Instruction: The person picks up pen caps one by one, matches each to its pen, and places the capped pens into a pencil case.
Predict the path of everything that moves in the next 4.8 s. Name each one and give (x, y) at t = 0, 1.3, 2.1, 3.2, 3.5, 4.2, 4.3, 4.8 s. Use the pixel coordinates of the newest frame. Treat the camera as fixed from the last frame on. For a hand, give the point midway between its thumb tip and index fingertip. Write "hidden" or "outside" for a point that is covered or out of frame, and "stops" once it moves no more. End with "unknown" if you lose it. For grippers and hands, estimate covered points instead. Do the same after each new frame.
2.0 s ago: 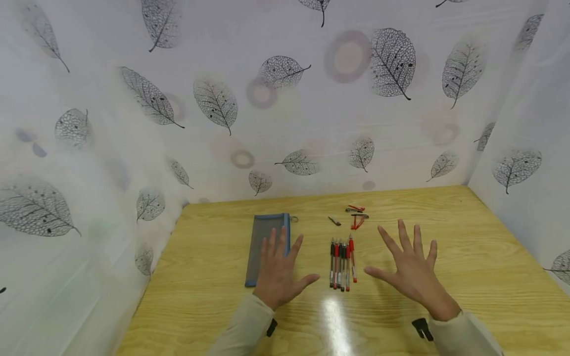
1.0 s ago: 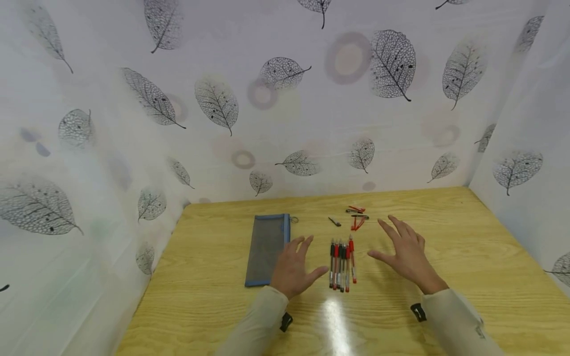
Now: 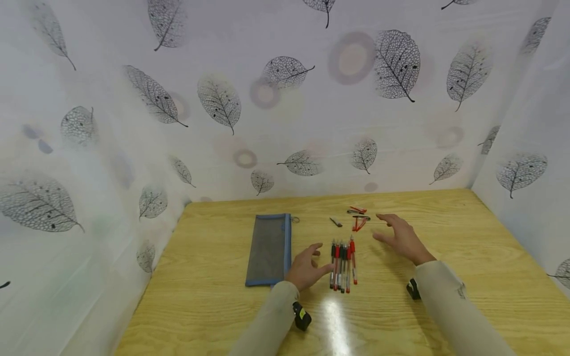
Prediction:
right hand: (376, 226) (373, 218) (369, 218) stops

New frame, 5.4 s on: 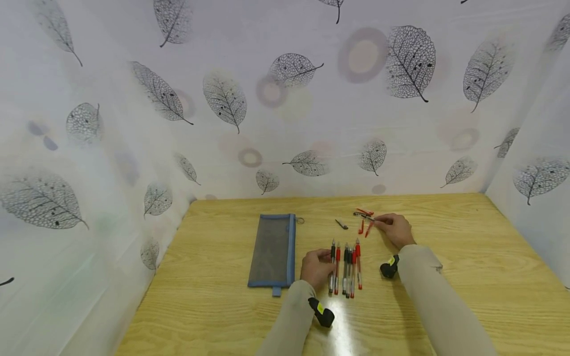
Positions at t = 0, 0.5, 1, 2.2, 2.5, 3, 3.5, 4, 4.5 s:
black pen cap: (370, 219) (374, 216) (372, 218) (353, 237) (346, 239) (341, 241) (339, 243) (336, 245) (335, 248)
right hand: (375, 221) (380, 219) (378, 220) (360, 230) (352, 231) (343, 232) (339, 233) (337, 236) (336, 240)

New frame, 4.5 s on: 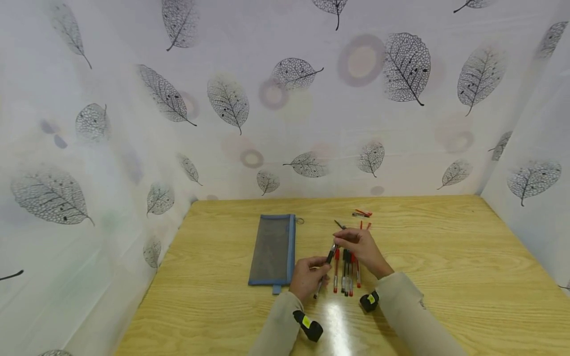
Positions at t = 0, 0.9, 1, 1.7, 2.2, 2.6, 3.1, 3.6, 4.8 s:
black gel pen: (325, 270) (326, 277) (327, 277) (327, 273) (324, 267) (321, 261) (316, 257) (311, 251) (307, 251)
black pen cap: (334, 246) (334, 254) (334, 254) (332, 244) (326, 239) (320, 237) (316, 237) (311, 237) (305, 237)
left hand: (331, 263) (332, 268) (332, 268) (331, 263) (325, 262) (320, 259) (318, 258) (316, 254) (332, 255)
right hand: (335, 239) (333, 244) (334, 244) (330, 241) (325, 236) (319, 233) (315, 234) (313, 235) (331, 222)

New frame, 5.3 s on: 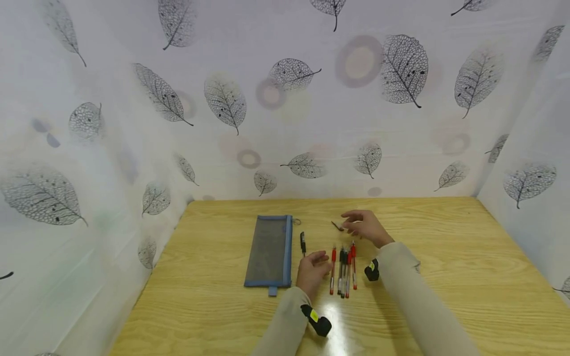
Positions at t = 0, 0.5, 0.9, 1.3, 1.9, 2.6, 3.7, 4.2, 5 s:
right hand: (343, 221) (360, 219) (370, 219) (371, 222) (370, 224) (369, 225) stops

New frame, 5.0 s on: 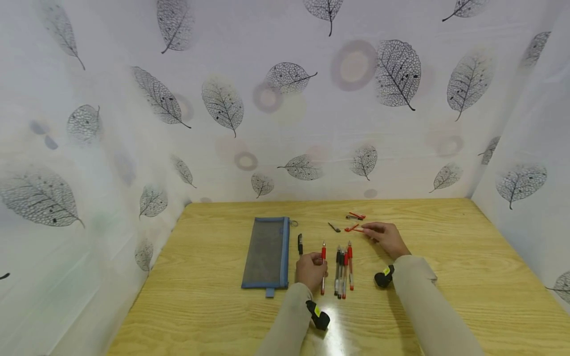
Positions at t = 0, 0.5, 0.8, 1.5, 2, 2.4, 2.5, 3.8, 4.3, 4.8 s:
red pen cap: (358, 230) (356, 232) (356, 231) (344, 238) (338, 241) (336, 241) (335, 241) (330, 243) (327, 246) (325, 248)
right hand: (364, 230) (363, 230) (362, 229) (351, 234) (344, 234) (342, 234) (340, 234) (329, 234) (326, 237) (325, 238)

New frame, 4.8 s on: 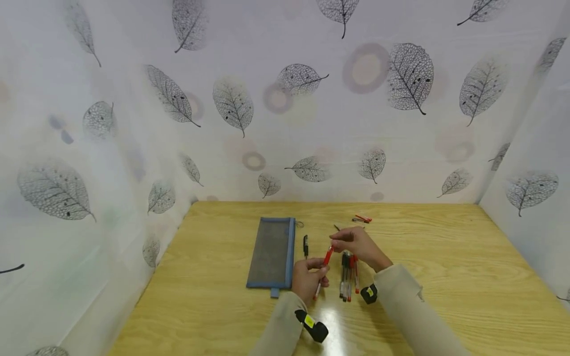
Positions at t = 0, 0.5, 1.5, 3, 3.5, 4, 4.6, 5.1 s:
red gel pen: (323, 272) (325, 272) (326, 266) (316, 259) (313, 258) (309, 252) stops
red pen cap: (331, 250) (333, 252) (331, 240) (320, 241) (317, 242) (311, 238) stops
left hand: (329, 264) (331, 265) (329, 262) (318, 262) (317, 258) (323, 255) (334, 262) (339, 262)
right hand: (331, 240) (333, 240) (328, 237) (318, 239) (317, 237) (321, 232) (336, 226) (348, 221)

